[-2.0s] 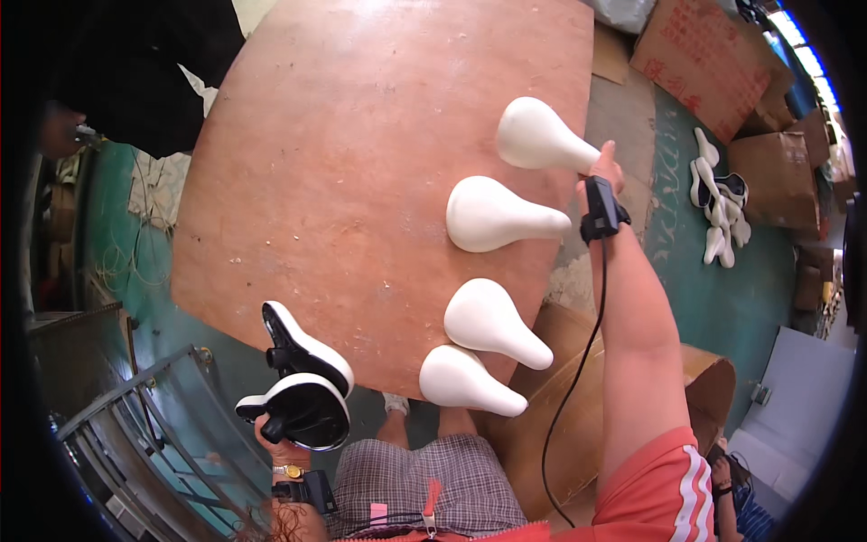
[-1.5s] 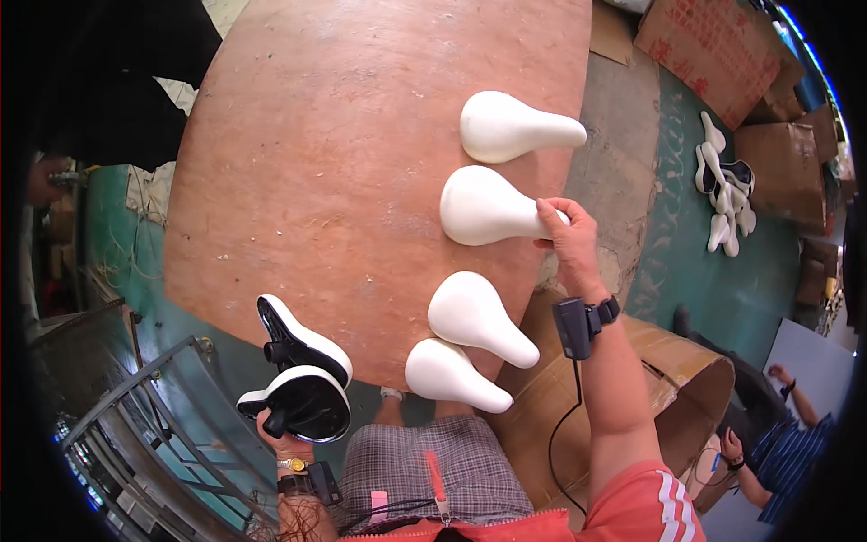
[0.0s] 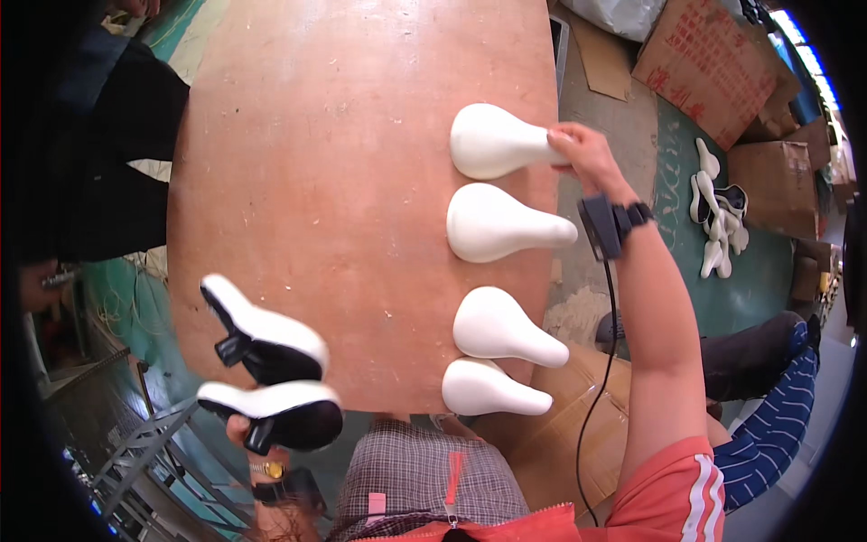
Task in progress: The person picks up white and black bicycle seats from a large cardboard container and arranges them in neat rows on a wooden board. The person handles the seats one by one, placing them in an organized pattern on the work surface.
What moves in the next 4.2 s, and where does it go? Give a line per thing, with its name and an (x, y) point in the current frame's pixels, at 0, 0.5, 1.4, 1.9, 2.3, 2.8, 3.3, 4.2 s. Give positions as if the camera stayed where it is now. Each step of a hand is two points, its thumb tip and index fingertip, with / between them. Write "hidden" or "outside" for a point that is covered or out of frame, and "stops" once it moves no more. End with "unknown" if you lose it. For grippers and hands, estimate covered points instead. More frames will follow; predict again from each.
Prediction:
white bicycle seat with black underside: (267, 335) (489, 58) (520, 84) (508, 80) stops
white bicycle seat with black underside: (278, 413) (360, 132) outside (460, 33) (495, 25) (488, 22) stops
left hand: (246, 416)/(263, 381) (377, 174)/(375, 105) (410, 4)/outside (437, 29)/(418, 32) (466, 25)/(454, 26) (424, 10)/(420, 10) (738, 369)/(744, 363) (507, 475)/(516, 455)
right hand: (550, 133)/(548, 134) (513, 10)/(507, 17) (565, 102)/(569, 76) (636, 300)/(646, 280) (609, 354)/(618, 338) (654, 407)/(659, 397) (563, 498)/(560, 497) (538, 496)/(536, 494)

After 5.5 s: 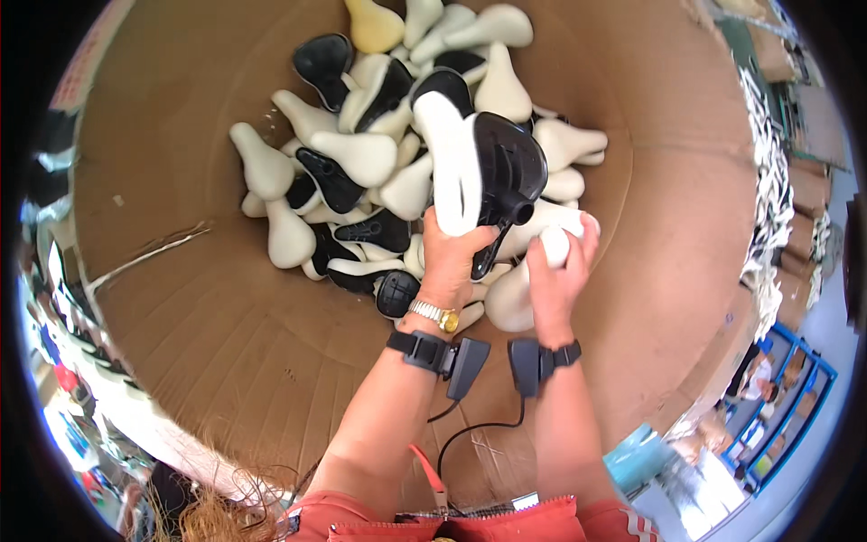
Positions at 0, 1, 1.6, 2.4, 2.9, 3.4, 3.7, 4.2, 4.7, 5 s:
white bicycle seat: (522, 287) (194, 503) (236, 456) (211, 449) stops
white bicycle seat: hidden hidden hidden (255, 521) (212, 477) (180, 434) stops
white bicycle seat: hidden hidden hidden hidden (239, 490) (222, 472) (176, 471) (152, 411) stops
white bicycle seat with black underside: hidden outside outside (280, 532) (253, 534) (233, 510) (215, 508) (192, 475) (173, 482) (126, 457)
white bicycle seat with black underside: hidden hidden outside outside outside (212, 521) (200, 519) (195, 491) (184, 488) (184, 476)
left hand: (494, 232)/(475, 203) outside outside outside outside/(254, 541) (240, 528)/(233, 518) (221, 522)/(216, 507) (206, 495)/(208, 492) (201, 499)/(191, 483) (195, 489)/(197, 478)
right hand: (536, 246)/(556, 232) (165, 516)/(137, 481) (213, 456)/(220, 443) (252, 541)/(234, 520) (211, 500)/(210, 492) (172, 451)/(156, 431) (157, 473)/(154, 462) (161, 472)/(150, 469) (182, 506)/(182, 511) (121, 438)/(112, 429)

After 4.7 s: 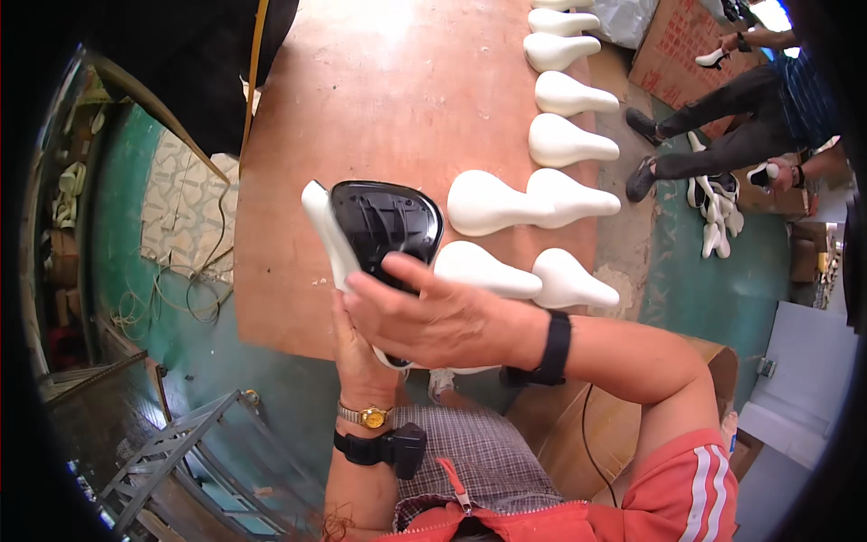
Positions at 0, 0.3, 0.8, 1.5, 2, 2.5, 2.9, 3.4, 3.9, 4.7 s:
white bicycle seat with black underside: (386, 237) (459, 106) (492, 133) (481, 130) stops
white bicycle seat with black underside: (325, 230) (330, 214) (402, 117) (518, 85) (500, 83) hidden hidden hidden hidden hidden
white bicycle seat with black underside: hidden hidden hidden hidden hidden hidden (598, 466) (583, 469) (558, 462) (573, 489)
white bicycle seat: hidden hidden hidden hidden hidden hidden (598, 425) (579, 410) (570, 416) (596, 422)
left hand: (334, 296)/(367, 272) (333, 266)/(346, 262) (356, 145)/(337, 127) (501, 75)/(519, 57) (464, 78)/(471, 56) (734, 383)/(740, 366) (607, 427)/(608, 416) (565, 430)/(559, 423) (559, 439)/(556, 429) (581, 447)/(577, 441)
right hand: (407, 319)/(366, 300) (496, 121)/(502, 92) (528, 137)/(542, 127) (588, 350)/(608, 330) (584, 389)/(598, 371) (671, 477)/(670, 474) (590, 456)/(598, 448) (597, 460)/(593, 459) (575, 446)/(572, 448) (572, 454)/(564, 456)

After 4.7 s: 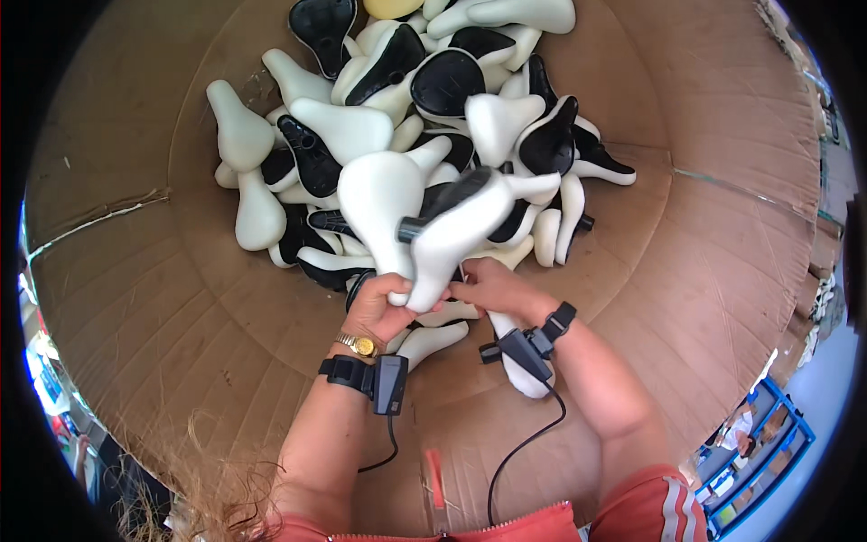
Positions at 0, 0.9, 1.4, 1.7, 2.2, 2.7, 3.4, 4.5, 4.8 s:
white bicycle seat: hidden (571, 266) outside (185, 484) (182, 461) stops
white bicycle seat with black underside: (522, 355) (610, 349) outside (234, 496) (176, 461) (160, 408) (146, 452) stops
white bicycle seat with black underside: (458, 233) outside outside outside (221, 522) (197, 502) (150, 492) (126, 422) (126, 422)
white bicycle seat with black underside: hidden hidden (228, 534) outside (236, 518) (211, 500) (158, 465) (136, 462) (104, 391)
white bicycle seat: (381, 206) hidden outside outside (222, 538) (200, 520) (161, 487) (140, 481) (133, 457)
left hand: (404, 287)/(425, 258) outside/(269, 442) outside outside outside/(229, 533) (214, 530)/(206, 517) (170, 495)/(162, 481) (146, 493)/(137, 471) (144, 474)/(144, 457)
right hand: (446, 286)/(460, 290) (636, 251)/(619, 236) outside (180, 494)/(177, 480) (116, 444)/(127, 446) (131, 404)/(139, 397) (154, 506)/(143, 492) (138, 473)/(131, 474) (89, 394)/(94, 384)

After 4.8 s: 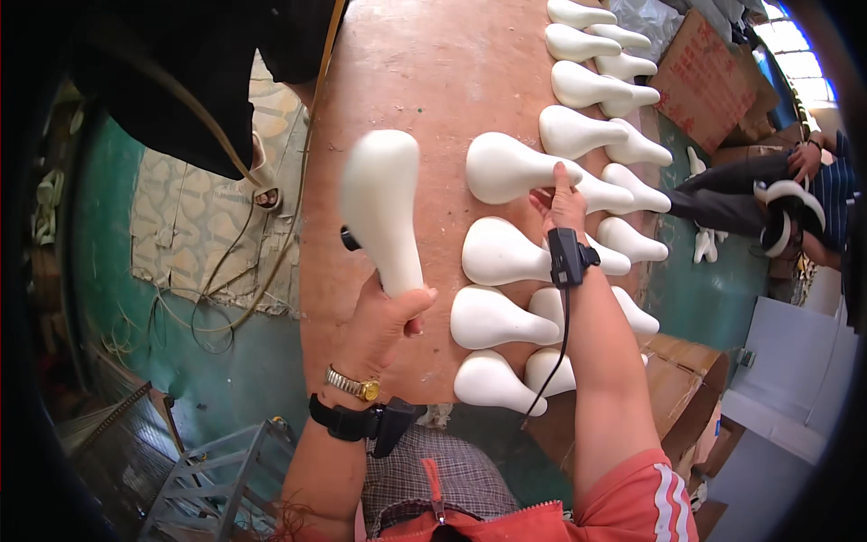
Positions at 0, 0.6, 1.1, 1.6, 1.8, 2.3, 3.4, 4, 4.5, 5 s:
white bicycle seat: (383, 203) (466, 99) (500, 98) stops
white bicycle seat: hidden hidden hidden hidden hidden (613, 410) (612, 407) (614, 403) (587, 416) (562, 419)
left hand: (429, 303)/(417, 268) (391, 204)/(351, 154) (338, 312)/(320, 275) (673, 413)/(679, 389) (719, 432)/(722, 418) (614, 412)/(614, 395) (620, 410)/(614, 401) (619, 404)/(625, 395) (596, 412)/(591, 403) (571, 422)/(567, 407)
right hand: (559, 163)/(549, 171) (476, 103)/(492, 102) (545, 128)/(536, 131) (716, 447)/(715, 442) (675, 456)/(673, 454) (584, 447)/(592, 449) (590, 457)/(590, 455) (597, 459)/(590, 453) (585, 438)/(589, 430) (616, 419)/(616, 412)

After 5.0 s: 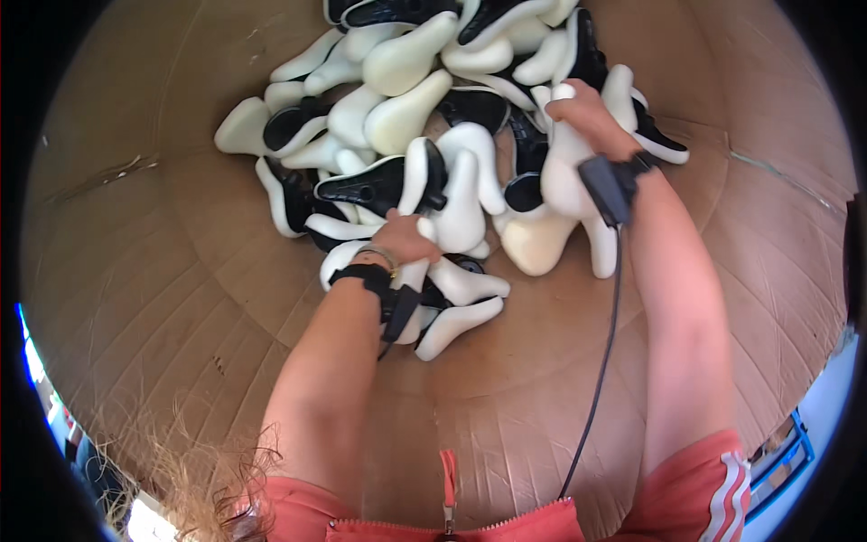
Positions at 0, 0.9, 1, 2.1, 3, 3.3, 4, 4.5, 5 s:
white bicycle seat: (569, 163) (644, 189) (645, 190) (223, 472) (174, 432) (164, 442) stops
white bicycle seat with black underside: hidden hidden hidden (231, 531) (199, 510) (190, 505) (140, 450) (138, 422) (138, 422)
white bicycle seat: hidden hidden hidden outside (199, 523) (189, 518) (185, 513) (201, 527) outside
white bicycle seat: (410, 278) hidden hidden outside (213, 541) (202, 536) (197, 531) outside outside
right hand: (551, 112)/(549, 90) (567, 175)/(565, 161) (573, 169)/(571, 152) (186, 454)/(186, 447) (149, 427)/(151, 405) (148, 437)/(151, 430) (138, 450)/(133, 450) (193, 523)/(189, 512) outside

